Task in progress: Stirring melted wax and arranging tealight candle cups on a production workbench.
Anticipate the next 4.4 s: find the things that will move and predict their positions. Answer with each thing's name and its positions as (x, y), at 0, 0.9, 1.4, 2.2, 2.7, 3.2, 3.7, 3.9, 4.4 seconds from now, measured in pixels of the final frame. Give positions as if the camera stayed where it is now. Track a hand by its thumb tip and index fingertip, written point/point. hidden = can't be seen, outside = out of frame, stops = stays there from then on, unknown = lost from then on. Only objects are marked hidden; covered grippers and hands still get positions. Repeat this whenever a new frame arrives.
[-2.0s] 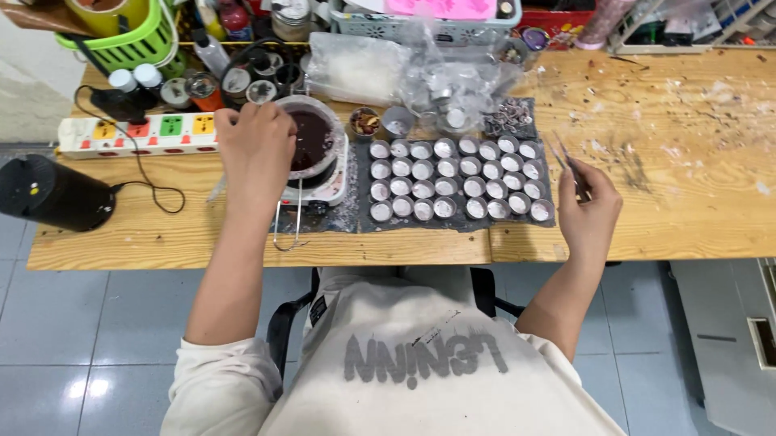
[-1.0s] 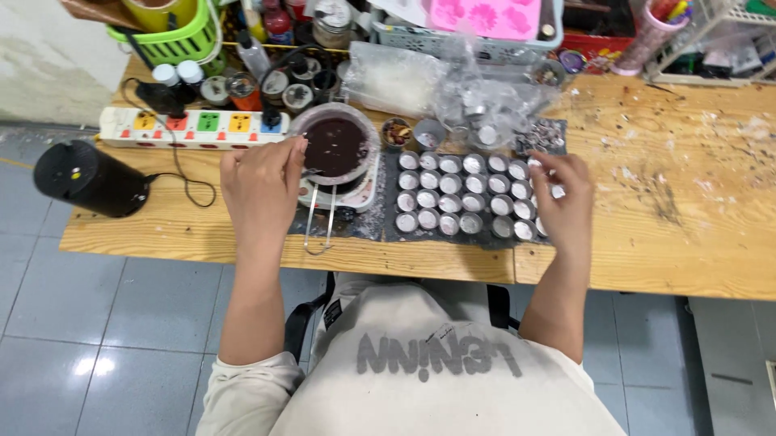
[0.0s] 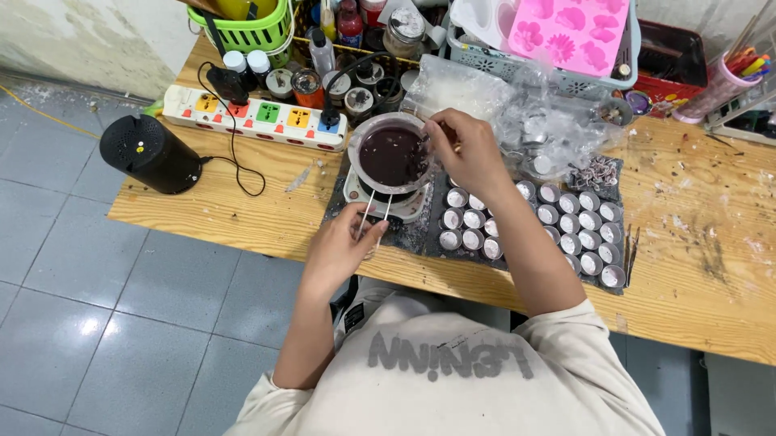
metal spoon: (426, 138) (425, 158) (422, 154) (426, 157) (428, 157) (424, 153) (428, 147) (425, 161) (422, 155)
left hand: (387, 227)/(371, 212) (376, 205)/(358, 190) (376, 206)/(359, 190) (380, 208)/(362, 190) (376, 205)/(358, 184) stops
right hand: (429, 126)/(430, 129) (432, 156)/(427, 149) (429, 144)/(428, 152) (434, 158)/(432, 152) (440, 161)/(433, 154) (434, 161)/(431, 152) (436, 159)/(436, 151) (436, 165)/(432, 160) (436, 157)/(430, 153)

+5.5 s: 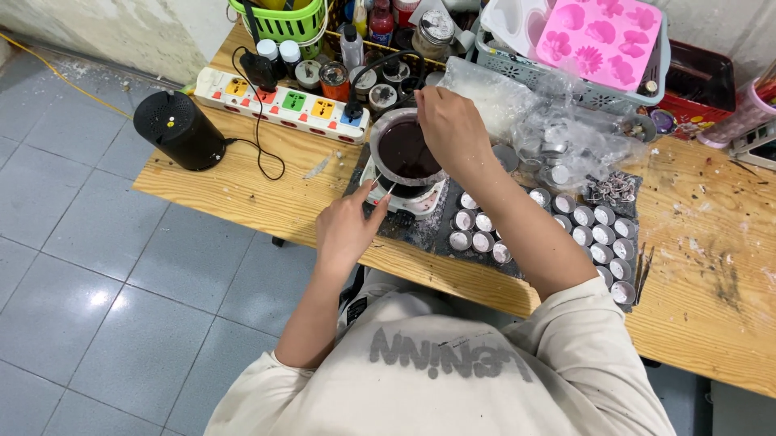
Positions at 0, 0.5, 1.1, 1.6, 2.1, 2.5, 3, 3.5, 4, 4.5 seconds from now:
metal spoon: hidden (406, 133) (425, 139) (423, 129) (442, 142) (442, 134) (447, 125) (422, 143) (433, 126) (437, 147)
left hand: (388, 199)/(372, 182) (386, 198)/(371, 181) (378, 193)/(367, 172) (367, 183)/(363, 157) (373, 184)/(364, 161) (382, 194)/(369, 173) (393, 209)/(379, 185) (402, 213)/(395, 202) (397, 189)/(410, 213) (403, 189)/(420, 212)
right hand: (417, 94)/(429, 106) (407, 128)/(406, 124) (430, 139)/(431, 134) (448, 130)/(428, 125) (453, 139)/(456, 133) (451, 130)/(453, 126) (462, 127)/(462, 125) (428, 142)/(428, 135) (452, 138)/(441, 127) (446, 146)/(449, 138)

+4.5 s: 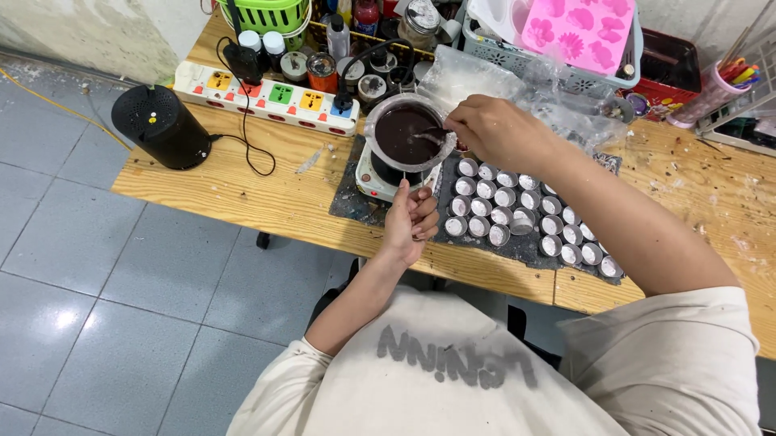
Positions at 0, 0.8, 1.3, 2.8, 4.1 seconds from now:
metal spoon: (439, 133) (444, 118) (421, 113) (410, 122) (434, 114)
left hand: (402, 178)/(421, 200) (402, 185)/(431, 196) (381, 195)/(388, 175) (370, 190)/(380, 174) (371, 190)/(364, 157)
right hand: (449, 132)/(450, 125) (453, 114)/(459, 115) (423, 86)/(434, 95) (399, 97)/(412, 100) (442, 107)/(451, 109)

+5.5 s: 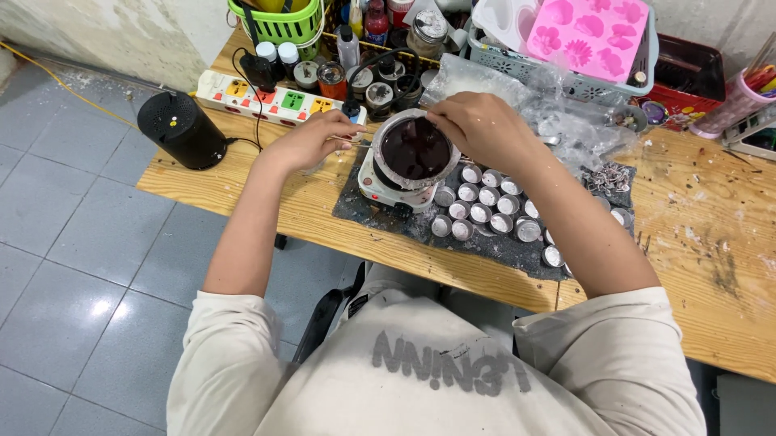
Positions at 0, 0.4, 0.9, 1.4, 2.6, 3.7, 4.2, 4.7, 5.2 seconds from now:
metal spoon: (424, 120) (403, 138) (425, 149) (441, 123) (442, 124) (444, 128) (440, 158) (438, 129) (453, 138)
left hand: (350, 148)/(367, 131) (351, 147)/(369, 130) (353, 159)/(364, 137) (380, 207)/(378, 172) (414, 184)/(431, 210) (438, 187)/(469, 205) stops
right hand: (431, 122)/(434, 116) (416, 134)/(404, 130) (440, 150)/(433, 148) (458, 110)/(457, 112) (462, 131)/(452, 123) (463, 138)/(456, 127) (442, 150)/(449, 148) (459, 139)/(444, 128) (453, 130)/(456, 139)

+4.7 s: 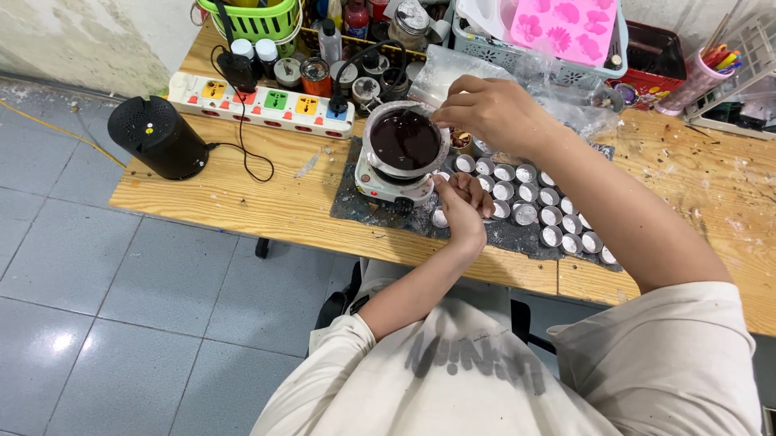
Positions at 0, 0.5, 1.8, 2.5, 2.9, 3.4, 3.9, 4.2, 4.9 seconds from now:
metal wax pot with wire handle: (406, 139) (404, 138) (402, 135) (403, 133) (411, 126) (422, 118) stops
metal spoon: (429, 117) (443, 126) (398, 109) (397, 115) (444, 112) (467, 125) stops
aluminium tealight cup: (440, 218) (440, 218) (440, 218) (440, 218) (440, 218) (440, 218) (442, 212) (443, 207) (461, 211)
aluminium tealight cup: (460, 215) (460, 215) (460, 215) (460, 215) (460, 215) (460, 215) (460, 215) (460, 215) (478, 221)
left hand: (432, 175)/(465, 187) (431, 174)/(464, 187) (423, 175)/(456, 192) (420, 174)/(452, 192) (412, 171)/(441, 193) (365, 199)/(429, 205) (443, 230)/(442, 215) (445, 225)/(447, 218) (483, 237)/(486, 221)
right hand: (453, 126)/(436, 116) (444, 118)/(446, 127) (401, 101)/(408, 100) (402, 106)/(407, 102) (442, 97)/(450, 110) (458, 177)/(464, 162) (464, 175)/(471, 158) (539, 218)/(548, 194) (525, 215)/(542, 197)

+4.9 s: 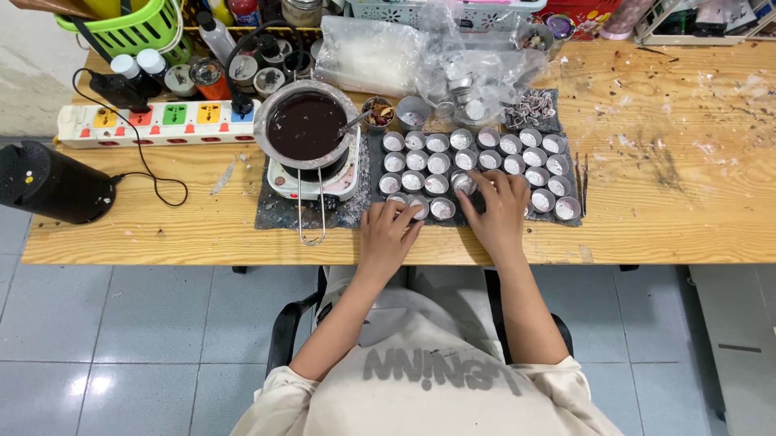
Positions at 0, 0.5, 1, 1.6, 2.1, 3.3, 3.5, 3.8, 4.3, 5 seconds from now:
left hand: (421, 225)/(418, 208) (424, 223)/(422, 213) (426, 225)/(405, 182) (431, 223)/(420, 181) (479, 219)/(472, 172) (409, 218)/(401, 206) (405, 219)/(397, 209) (421, 215)/(392, 168) (437, 209)/(413, 160) (495, 179)/(492, 142)
right hand: (459, 193)/(471, 171) (469, 214)/(473, 200) (460, 220)/(465, 201) (511, 214)/(526, 200) (526, 198)/(542, 167) (422, 227)/(421, 218) (424, 218)/(421, 208) (439, 218)/(455, 172) (444, 216)/(458, 168) (502, 199)/(506, 168)

